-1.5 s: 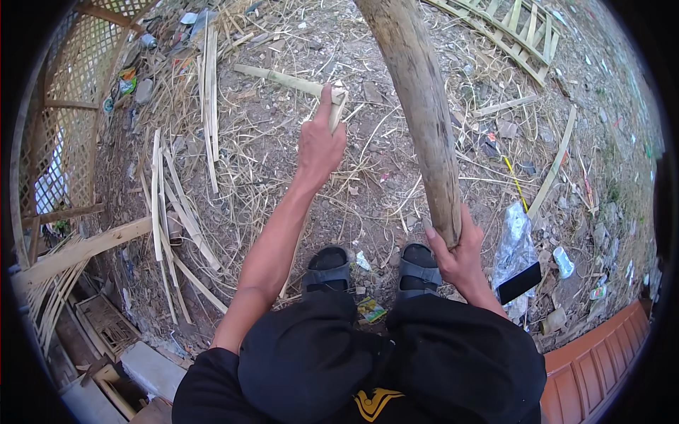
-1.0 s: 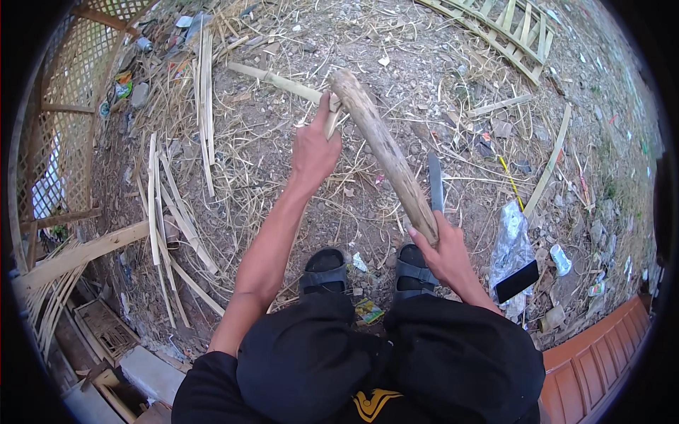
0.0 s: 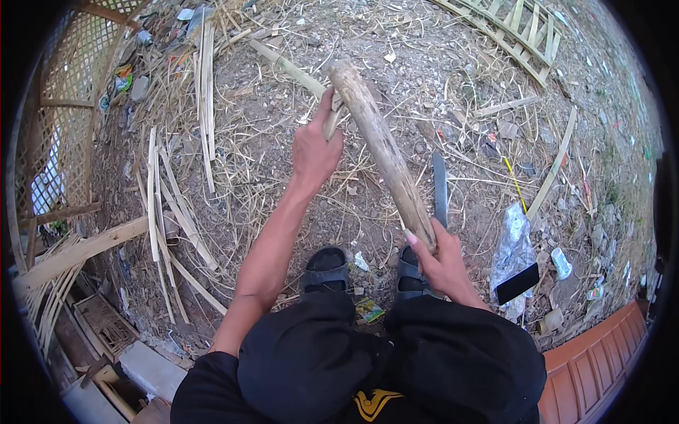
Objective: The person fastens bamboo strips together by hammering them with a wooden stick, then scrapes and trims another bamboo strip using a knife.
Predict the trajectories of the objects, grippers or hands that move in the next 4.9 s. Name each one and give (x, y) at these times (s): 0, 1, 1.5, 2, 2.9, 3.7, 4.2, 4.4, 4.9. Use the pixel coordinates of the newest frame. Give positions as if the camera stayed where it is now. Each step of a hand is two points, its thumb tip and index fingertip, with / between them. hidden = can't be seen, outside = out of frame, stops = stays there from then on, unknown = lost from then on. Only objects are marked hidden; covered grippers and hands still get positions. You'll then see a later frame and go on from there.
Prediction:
thick wooden stick: (384, 151) (491, 167) stops
L-shaped joined bamboo strips: (327, 95) (220, 60) (313, 88) (325, 92) (294, 92) (281, 72) (292, 58) (297, 56) (366, 61)
left hand: (336, 132)/(330, 88) (228, 79)/(253, 36) (307, 102)/(339, 76) (306, 103)/(337, 81) (274, 93)/(295, 96) (261, 62)/(277, 73) (283, 44)/(289, 61) (288, 43)/(291, 60) (374, 52)/(367, 60)
right hand: (412, 236)/(424, 229) (456, 151)/(493, 118) (430, 127)/(449, 108) (435, 142)/(453, 131) (452, 180)/(475, 143) (472, 197)/(481, 187) (451, 219)/(457, 211) (442, 222)/(449, 219) (372, 273)/(368, 268)

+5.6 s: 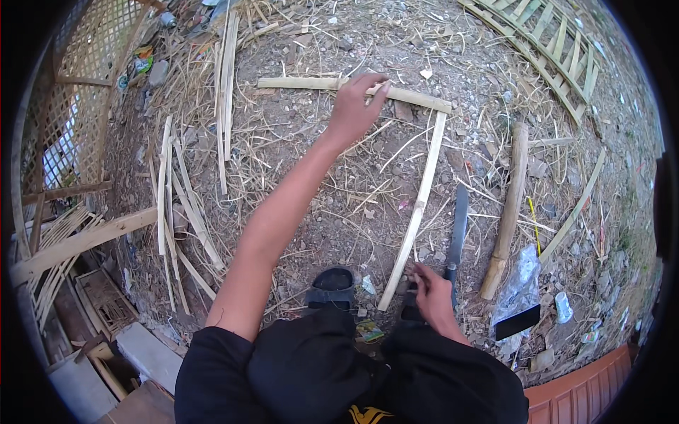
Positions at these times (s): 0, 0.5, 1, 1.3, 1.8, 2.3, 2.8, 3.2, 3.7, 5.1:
flat bamboo strip: hidden hidden hidden hidden hidden hidden (221, 81) (222, 77) (213, 66) (279, 129)
left hand: (389, 89)/(386, 77) (307, 155)/(319, 149) (270, 157)/(315, 119) (324, 150)/(358, 117) (343, 192)/(361, 126) (345, 174)/(348, 165) (240, 121)/(227, 115) (229, 110)/(223, 115) (210, 115)/(209, 116) (256, 202)/(257, 210)
right hand: (416, 279)/(414, 268) (462, 232)/(463, 195) (381, 145)/(385, 125) (375, 132)/(362, 108) (403, 130)/(374, 134) (426, 181)/(428, 181) (465, 217)/(476, 200) (455, 220)/(464, 205) (456, 225)/(461, 212) (443, 265)/(458, 263)

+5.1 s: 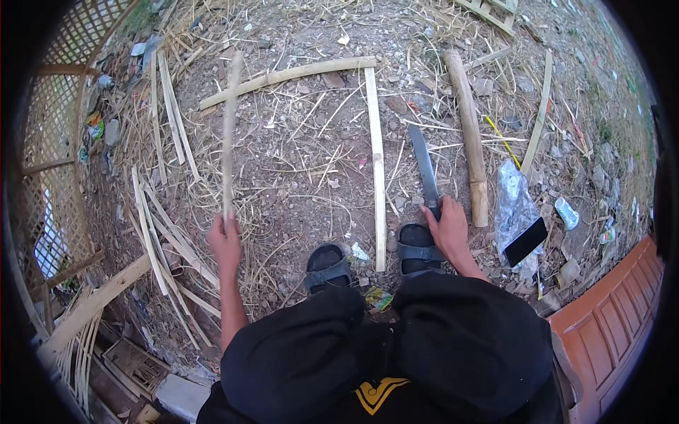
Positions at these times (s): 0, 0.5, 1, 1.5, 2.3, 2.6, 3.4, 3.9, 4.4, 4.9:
flat bamboo strip: (229, 138) (390, 146) (384, 136) (346, 136) (361, 178) (347, 150) (330, 160) (331, 165) (340, 179) (293, 207)
long knife with black handle: (426, 175) (406, 145) (377, 151) (408, 116) (414, 88) (361, 123) (324, 178) (366, 122) (376, 125) (517, 64)
left hand: (231, 212)/(235, 219) (335, 211)/(329, 219) (342, 202)/(340, 198) (318, 215)/(322, 211) (344, 203)/(353, 202) (337, 187)/(344, 190) (330, 197)/(324, 201) (324, 210)/(322, 217) (327, 220)/(321, 224) (286, 262)/(284, 268)
right hand: (427, 211)/(442, 204) (422, 180)/(432, 190) (405, 171)/(412, 171) (433, 126)/(439, 121) (383, 103)/(397, 123) (383, 155)/(398, 164) (372, 169)/(381, 165) (403, 151)/(410, 156) (402, 144)/(411, 143) (502, 80)/(507, 93)

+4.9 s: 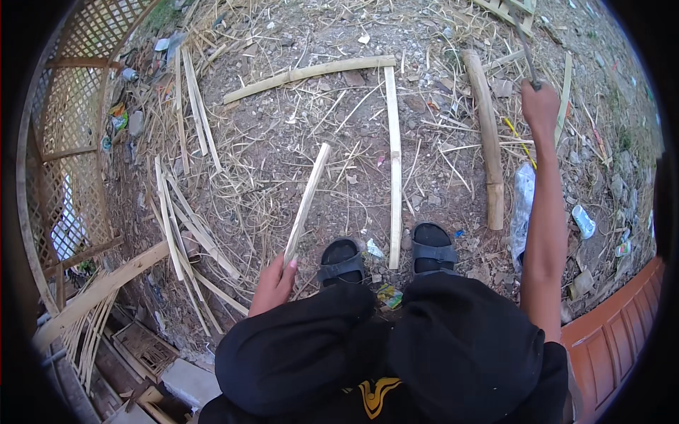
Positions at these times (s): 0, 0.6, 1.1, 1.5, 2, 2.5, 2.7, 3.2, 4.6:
flat bamboo strip: (307, 201) (347, 159) (343, 155) (348, 170) (357, 165) (349, 166) (346, 179) (287, 205) (330, 176)
long knife with black handle: (530, 64) (351, 156) (368, 138) (374, 134) (363, 147) (381, 160) (403, 145) (532, 91) (401, 137)
left hand: (297, 255)/(296, 262) (332, 201)/(324, 207) (338, 201)/(332, 213) (338, 218)/(329, 223) (342, 206)/(336, 216) (331, 212)/(329, 227) (329, 228)/(328, 244) (277, 258)/(281, 275) (324, 193)/(334, 207)
right hand: (517, 80)/(522, 94) (395, 155)/(403, 155) (404, 161)/(411, 162) (416, 147)/(423, 148) (404, 170)/(413, 174) (415, 166)/(421, 162) (434, 160)/(442, 155) (520, 104)/(523, 120) (388, 162)/(386, 182)

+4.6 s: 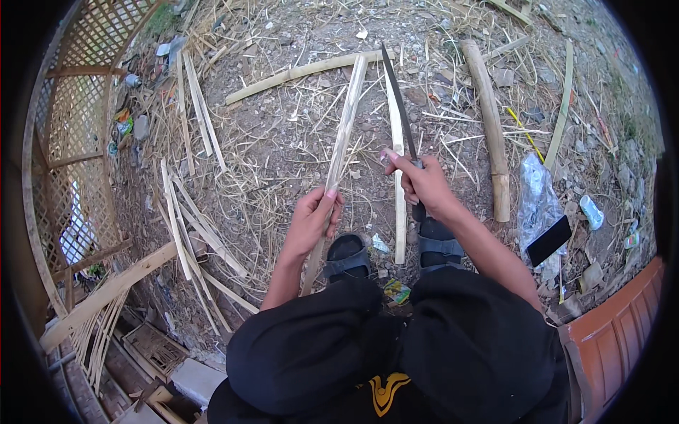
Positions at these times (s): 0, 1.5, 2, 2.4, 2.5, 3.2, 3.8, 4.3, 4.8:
flat bamboo strip: (336, 170) (381, 151) (404, 149) (376, 132) (371, 131) (390, 142) (382, 145) (328, 189) (347, 151)
long knife with black handle: (406, 129) (464, 73) (431, 102) (360, 177) (356, 182) (388, 123) (408, 111) (550, 49) (453, 122)
left hand: (330, 187)/(341, 201) (344, 206)/(346, 205) (372, 208)/(377, 210) (359, 188)/(365, 184) (357, 191)/(363, 188) (359, 215)/(367, 197) (332, 237)/(340, 218) (300, 277)/(306, 261) (343, 235)/(337, 219)
right hand: (394, 154)/(393, 175) (452, 117)/(455, 128) (405, 129)/(407, 150) (394, 191)/(402, 189) (392, 193)/(398, 190) (425, 147)/(432, 150) (451, 133)/(455, 137) (540, 77)/(546, 91) (457, 152)/(465, 161)

